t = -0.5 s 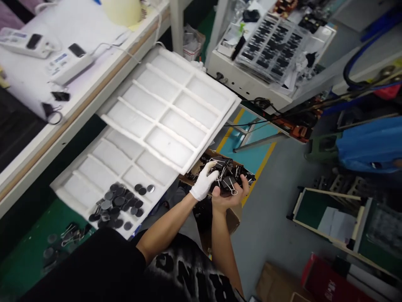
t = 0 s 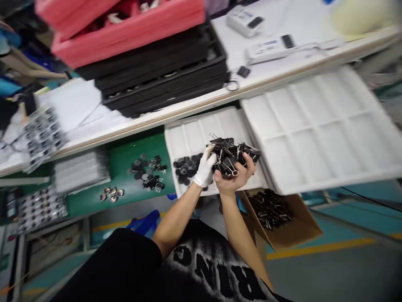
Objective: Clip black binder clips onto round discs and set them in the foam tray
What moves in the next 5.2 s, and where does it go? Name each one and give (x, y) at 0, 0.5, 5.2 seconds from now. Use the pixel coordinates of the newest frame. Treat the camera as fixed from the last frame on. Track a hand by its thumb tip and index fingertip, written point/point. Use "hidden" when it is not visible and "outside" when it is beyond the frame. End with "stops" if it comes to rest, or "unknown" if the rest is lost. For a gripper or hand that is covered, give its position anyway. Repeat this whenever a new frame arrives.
handful of black binder clips: (231, 157) (161, 164) (153, 170)
left hand: (214, 151)/(216, 145) (146, 163)/(150, 160) (201, 152)/(203, 155)
right hand: (215, 173)/(230, 166) (150, 168)/(155, 165) (225, 164)/(229, 158)

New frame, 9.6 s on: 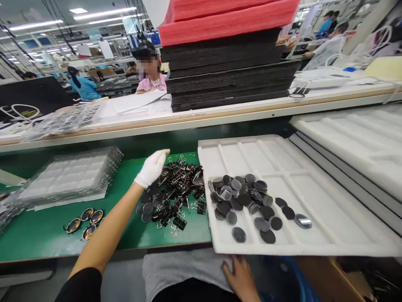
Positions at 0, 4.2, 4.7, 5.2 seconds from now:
handful of black binder clips: hidden (385, 292) outside hidden
right hand: (225, 262)/(225, 254) outside outside unknown

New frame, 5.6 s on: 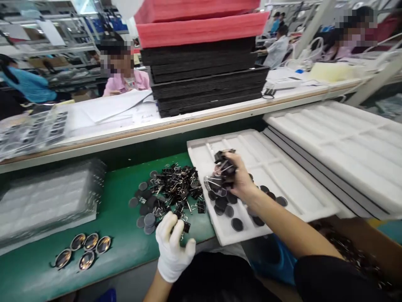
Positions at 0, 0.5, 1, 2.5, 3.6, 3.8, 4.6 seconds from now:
handful of black binder clips: (223, 170) (175, 187) (174, 191) hidden hidden hidden hidden
white foam tray with dark discs: (258, 182) (258, 182) (258, 182) hidden (245, 154) (242, 154) (227, 159)
left hand: (187, 235)/(182, 222) (181, 214)/(157, 208) (174, 214)/(158, 201) (197, 218)/(188, 205) (179, 166)/(184, 167) (179, 166)/(184, 168) (155, 183)/(150, 198)
right hand: (229, 153)/(225, 161) (165, 206)/(158, 199) (199, 214)/(193, 202) unknown

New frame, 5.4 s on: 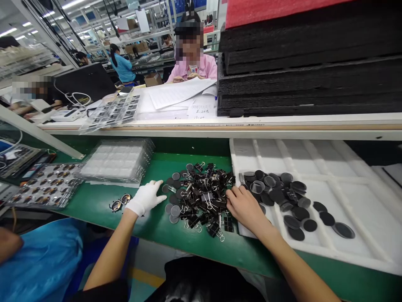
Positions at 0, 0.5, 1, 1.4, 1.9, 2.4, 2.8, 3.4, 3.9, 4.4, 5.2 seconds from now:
cluster of round watch cases: (122, 203) (122, 203) (131, 209) (151, 199) (156, 200) stops
round watch case: hidden hidden hidden hidden hidden hidden hidden (154, 180) (191, 176) (231, 202) (231, 213)
dark round disc: hidden hidden hidden hidden hidden hidden (200, 209) (202, 212) (212, 204) (233, 203) (231, 215)
left hand: (164, 195)/(162, 183) (168, 191)/(168, 182) (121, 209)/(118, 199) (159, 203)/(150, 190) (158, 187)/(159, 182) (165, 177)/(168, 177) (166, 183)/(165, 187) (158, 181)/(157, 178) (190, 167)/(197, 169) (230, 203)/(234, 189) (234, 225)/(235, 197)
right hand: (230, 197)/(229, 198) (229, 198)/(229, 199) (228, 200)/(229, 199) (228, 199)/(229, 199) (228, 199)/(228, 199) (226, 197)/(228, 189) (202, 211)/(199, 209) (202, 212)/(201, 212) (215, 204)/(212, 203) (233, 206)/(243, 200) (241, 215)/(236, 201)

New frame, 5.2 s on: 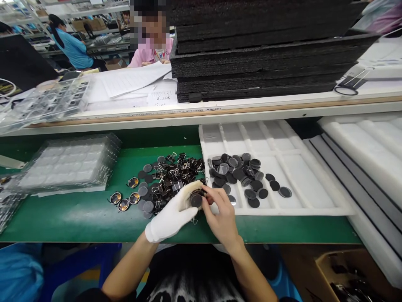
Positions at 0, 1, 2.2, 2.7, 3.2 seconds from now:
round watch case: (197, 199) hidden (201, 219) (192, 204) (195, 222)
dark round disc: (197, 200) hidden (201, 218) (193, 203) (195, 221)
black binder clip: hidden hidden (169, 169) (184, 199) (187, 213)
left hand: (198, 209)/(199, 182) (184, 197)/(189, 188) (172, 169)/(166, 175) (176, 193)/(181, 200) (189, 228)/(168, 220)
right hand: (206, 199)/(201, 187) (186, 208)/(185, 201) (203, 212)/(200, 216) (193, 205)/(191, 200) (197, 222)/(193, 220)

